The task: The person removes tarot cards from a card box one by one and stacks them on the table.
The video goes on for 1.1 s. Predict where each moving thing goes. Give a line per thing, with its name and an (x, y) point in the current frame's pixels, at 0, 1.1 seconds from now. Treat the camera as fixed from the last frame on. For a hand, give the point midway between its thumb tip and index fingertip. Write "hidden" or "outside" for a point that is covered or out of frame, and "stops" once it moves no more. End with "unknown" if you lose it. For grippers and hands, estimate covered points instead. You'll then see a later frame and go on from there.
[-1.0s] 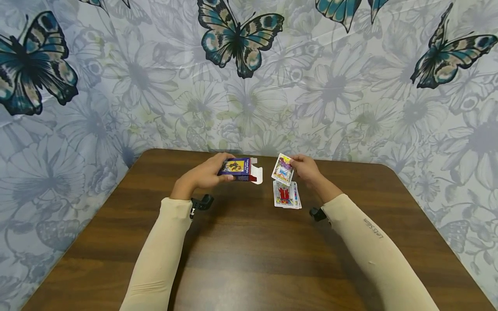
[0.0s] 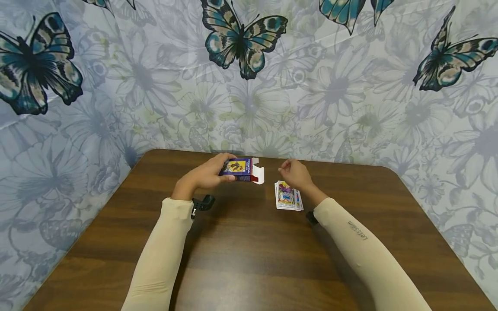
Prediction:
right hand: (280, 170) (264, 180)

